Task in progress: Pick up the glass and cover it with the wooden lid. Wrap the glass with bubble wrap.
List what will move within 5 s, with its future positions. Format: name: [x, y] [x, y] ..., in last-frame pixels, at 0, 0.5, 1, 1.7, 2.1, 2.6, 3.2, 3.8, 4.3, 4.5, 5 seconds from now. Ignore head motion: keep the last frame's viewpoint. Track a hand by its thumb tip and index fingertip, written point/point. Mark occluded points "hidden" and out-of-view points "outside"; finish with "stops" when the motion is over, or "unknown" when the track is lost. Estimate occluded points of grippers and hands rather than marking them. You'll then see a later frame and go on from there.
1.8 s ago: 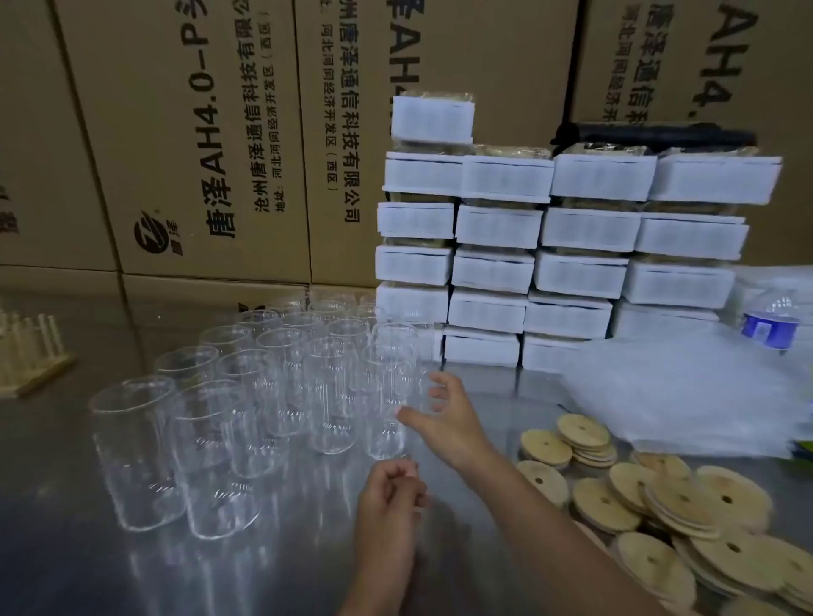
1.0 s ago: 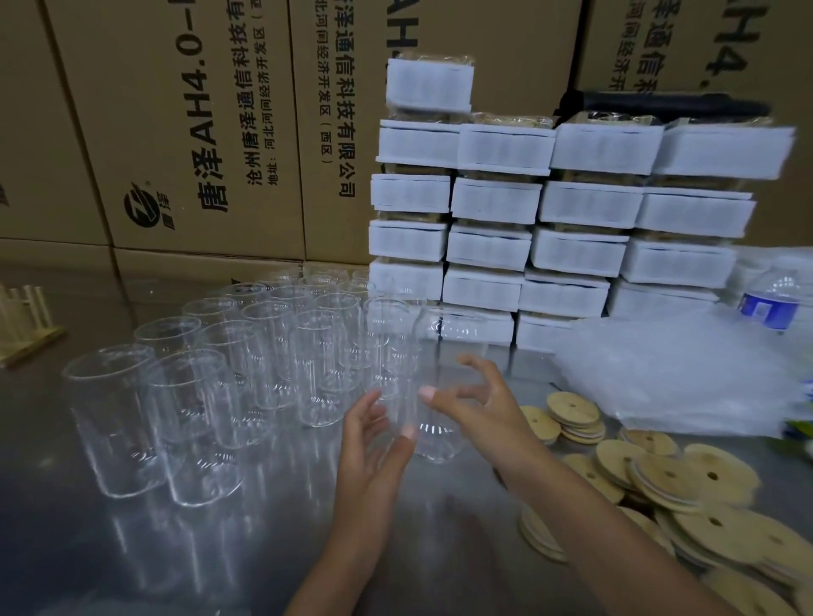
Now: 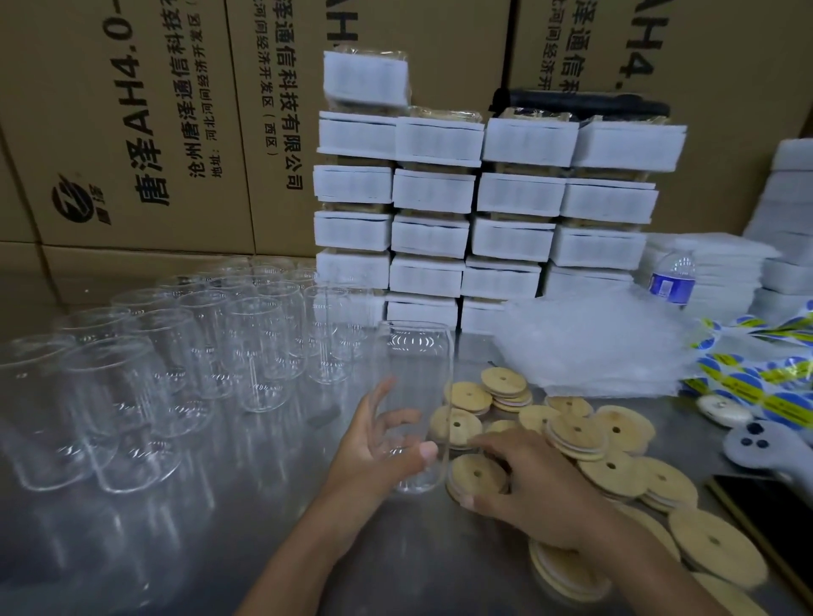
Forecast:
clear glass cup: [414, 406] [416, 422] [419, 417] [429, 419] [423, 414] [416, 415] [399, 409] [405, 400] [372, 378] [350, 369] [385, 371]
round wooden lid: [478, 475] [476, 455] [512, 320] [435, 324] [427, 326] [419, 330] [393, 329] [398, 322] [350, 297] [333, 290] [378, 291]
bubble wrap pouch: [597, 340] [597, 340] [597, 340] [597, 340] [597, 340] [597, 340] [597, 340] [593, 338] [462, 331] [441, 333] [436, 457]
left hand: [436, 456]/[400, 378] [444, 478]/[412, 397] [445, 474]/[417, 392] [458, 471]/[423, 383] [452, 476]/[420, 385] [443, 466]/[412, 382] [424, 457]/[393, 379] [431, 446]/[401, 374] [413, 420]/[366, 349] [398, 408]/[348, 343] [424, 425]/[374, 347]
right hand: [460, 491]/[461, 433] [454, 473]/[465, 418] [533, 300]/[499, 313] [430, 322]/[434, 308] [409, 322]/[408, 317] [408, 316]/[401, 313] [556, 356]/[578, 341] [597, 320]/[589, 324] [476, 329]/[455, 333] [477, 321]/[458, 315] [493, 427]/[491, 408]

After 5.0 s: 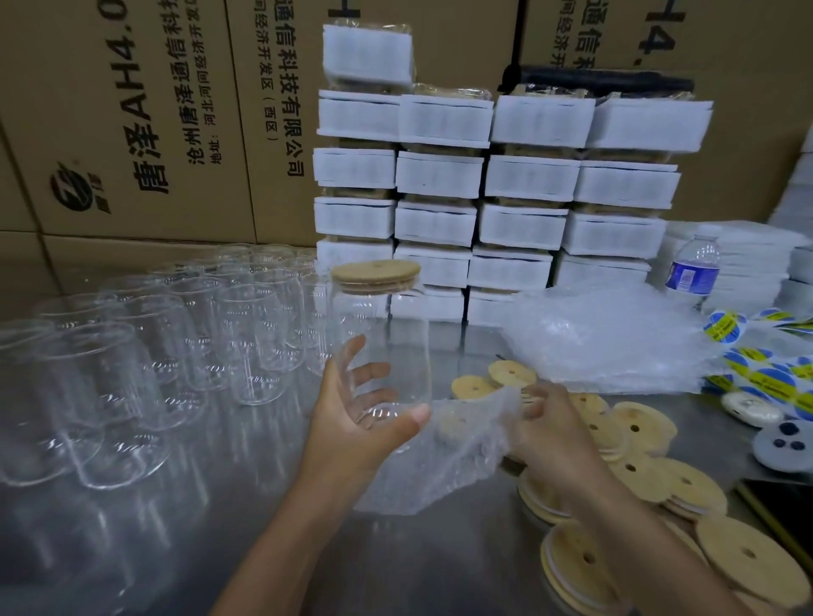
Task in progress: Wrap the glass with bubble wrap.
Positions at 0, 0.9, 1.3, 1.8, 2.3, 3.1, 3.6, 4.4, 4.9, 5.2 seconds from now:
clear glass cup: [382, 358] [572, 355] [579, 357] [570, 358] [550, 368] [549, 373] [461, 387] [438, 416] [449, 424] [481, 412]
round wooden lid: [376, 273] [619, 303] [647, 313] [643, 318] [622, 316] [616, 332] [484, 338] [433, 338] [449, 342] [493, 329]
bubble wrap pouch: [438, 451] [417, 451] [408, 453] [393, 451] [416, 438] [446, 415] [451, 405] [442, 411] [448, 413] [480, 392]
left hand: [425, 417]/[371, 333] [525, 444]/[488, 445] [469, 455]/[477, 470] [462, 455]/[453, 473] [438, 385]/[449, 403] [525, 475]/[502, 364] [491, 422]/[420, 332] [422, 351]/[423, 344] [417, 345]/[435, 345] [453, 379]/[443, 341]
right hand: [500, 420]/[497, 400] [535, 349]/[581, 326] [566, 353]/[574, 332] [571, 352]/[556, 338] [552, 361]/[539, 340] [545, 362]/[548, 347] [515, 377]/[473, 347] [441, 427]/[477, 343] [444, 443]/[474, 343] [478, 408]/[488, 354]

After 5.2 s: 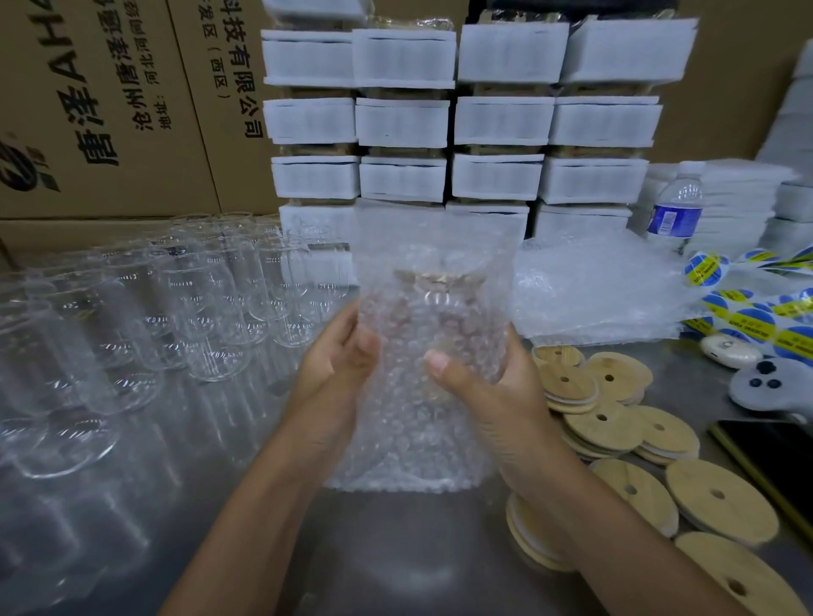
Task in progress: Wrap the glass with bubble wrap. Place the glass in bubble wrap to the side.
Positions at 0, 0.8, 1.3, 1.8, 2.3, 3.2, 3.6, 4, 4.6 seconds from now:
clear glass cup: [432, 371] [415, 343] [450, 359] [448, 326] [437, 244] [459, 258] [451, 253] stops
round wooden lid: [438, 278] [417, 251] [466, 272] [462, 244] [440, 197] [462, 220] [454, 216] stops
bubble wrap pouch: [426, 349] [402, 327] [444, 334] [433, 301] [426, 233] [454, 252] [445, 244] stops
left hand: [389, 335]/[397, 298] [376, 333]/[402, 358] [412, 350]/[421, 327] [366, 347]/[375, 333] [340, 384]/[348, 377] [353, 396]/[360, 381] [350, 368]/[357, 359] [339, 367]/[342, 359] [329, 367]/[329, 356]
right hand: [426, 367]/[445, 309] [433, 362]/[422, 323] [426, 360]/[446, 313] [408, 325]/[441, 287] [407, 238]/[450, 221] [438, 259]/[488, 237] [397, 232]/[448, 196] [283, 282]/[329, 237] [263, 303]/[308, 268]

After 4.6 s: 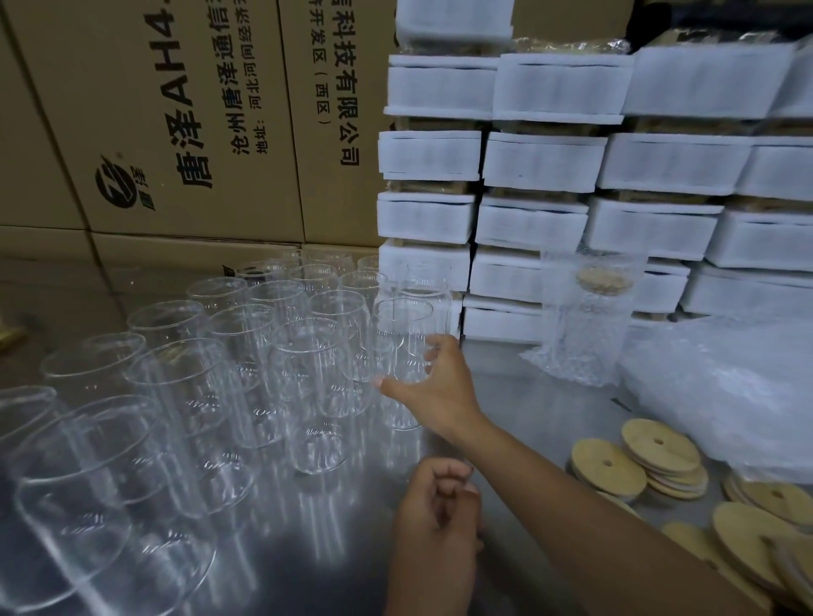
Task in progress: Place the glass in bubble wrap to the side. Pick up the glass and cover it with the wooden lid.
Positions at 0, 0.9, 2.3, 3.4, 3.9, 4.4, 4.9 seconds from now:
clear glass cup: [404, 365] [616, 494] [585, 525] [641, 553] [630, 538] [611, 516] [603, 511]
round wooden lid: [604, 535] [604, 535] [720, 423] [742, 498] [711, 468] [660, 428] [641, 416]
left hand: [463, 481]/[470, 474] outside/[568, 418] outside/[550, 458] outside/[608, 489] outside/[601, 478] outside/[577, 462] outside/[567, 468]
right hand: [375, 376]/[423, 331] [604, 529]/[600, 408] [761, 454]/[723, 419] outside/[737, 451] [799, 537]/[681, 400] [727, 450]/[618, 368] [601, 406]/[586, 375]

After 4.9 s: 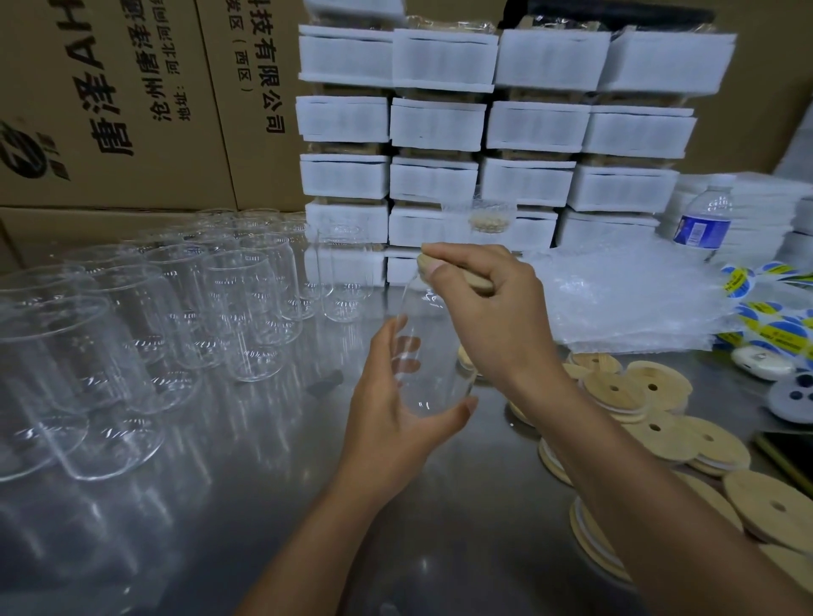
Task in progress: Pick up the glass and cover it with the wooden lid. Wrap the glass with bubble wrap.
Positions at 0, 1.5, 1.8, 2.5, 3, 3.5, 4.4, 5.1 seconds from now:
clear glass cup: [442, 343] [426, 333] [411, 318] [388, 302] [525, 367] [614, 333] [586, 333] [526, 356]
round wooden lid: [456, 273] [439, 260] [416, 242] [382, 215] [547, 281] [681, 272] [644, 272] [577, 303]
bubble wrap pouch: [622, 296] [620, 290] [569, 261] [446, 432] [446, 432] [432, 439] [444, 413] [478, 398]
left hand: [480, 402]/[417, 316] [465, 387]/[404, 303] [459, 371]/[385, 289] [449, 351]/[366, 274] [560, 453]/[462, 317] [482, 420]/[471, 425] [433, 360]/[448, 371] [534, 426]/[458, 316]
right hand: [422, 260]/[416, 244] [609, 297]/[609, 302] [533, 279]/[540, 282] [446, 384]/[459, 344] [491, 367]/[524, 309] [596, 304]/[648, 292] [573, 335]/[584, 295] [500, 371]/[519, 314]

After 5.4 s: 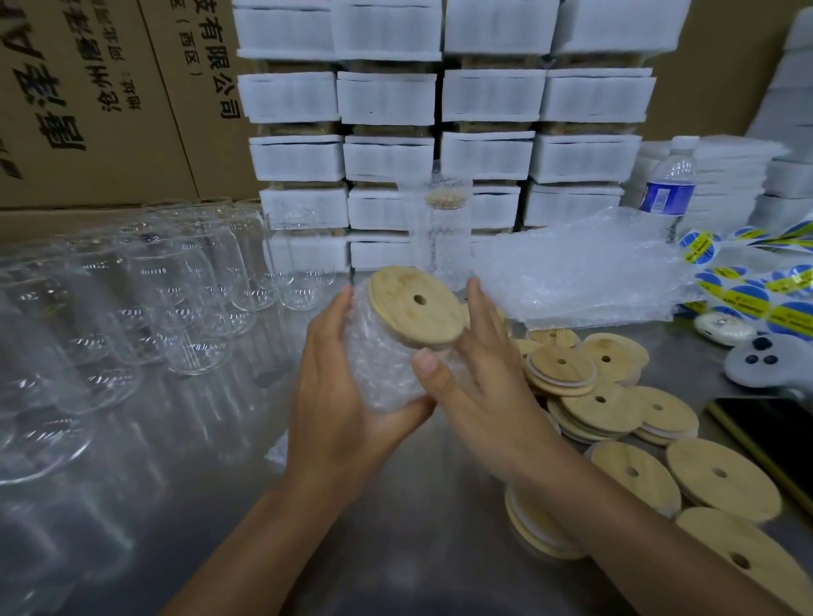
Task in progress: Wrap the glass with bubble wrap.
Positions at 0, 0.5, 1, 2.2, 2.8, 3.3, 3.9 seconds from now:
clear glass cup: [400, 349] [353, 358] [386, 387] [473, 334] [415, 302] [383, 241] [394, 245]
round wooden lid: [417, 305] [333, 278] [396, 305] [493, 248] [421, 215] [381, 185] [394, 201]
bubble wrap pouch: [381, 368] [355, 359] [372, 362] [459, 302] [389, 278] [365, 224] [385, 234]
left hand: [461, 383]/[350, 283] [361, 312]/[332, 287] [359, 325]/[337, 277] [441, 392]/[421, 350] [366, 348]/[366, 327] [347, 365]/[343, 352] [356, 361]/[352, 362]
right hand: [414, 357]/[408, 306] [391, 389]/[417, 284] [373, 412]/[401, 315] [450, 328]/[483, 275] [375, 284]/[422, 241] [349, 220]/[414, 192] [367, 228]/[424, 210]

